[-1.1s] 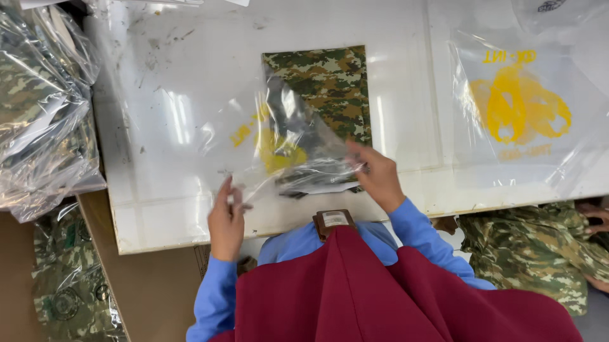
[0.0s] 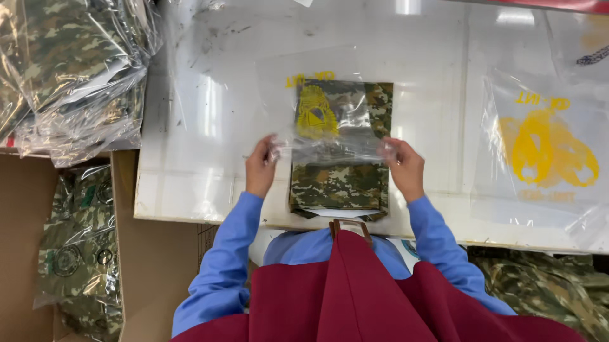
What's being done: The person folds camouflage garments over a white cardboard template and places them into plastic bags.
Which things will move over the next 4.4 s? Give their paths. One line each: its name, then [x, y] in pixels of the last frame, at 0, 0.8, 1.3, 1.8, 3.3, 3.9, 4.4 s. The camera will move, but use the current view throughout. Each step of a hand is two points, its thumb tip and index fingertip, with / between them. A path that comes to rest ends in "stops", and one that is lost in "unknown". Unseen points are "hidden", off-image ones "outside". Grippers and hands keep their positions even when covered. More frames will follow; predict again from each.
clear plastic bag with yellow print: [322, 114] [327, 22] [305, 62] [280, 62] [338, 47] [342, 61] [337, 66]
left hand: [275, 160]/[274, 144] [293, 57]/[279, 39] [304, 138]/[298, 122] [348, 89]/[367, 63] [296, 102]/[287, 92] [299, 118]/[296, 116] [307, 125]/[299, 118]
right hand: [382, 162]/[385, 146] [374, 51]/[389, 36] [380, 81]/[384, 72] [384, 104]/[388, 89] [397, 105]/[393, 103] [399, 121]/[397, 119] [396, 124]/[400, 107]

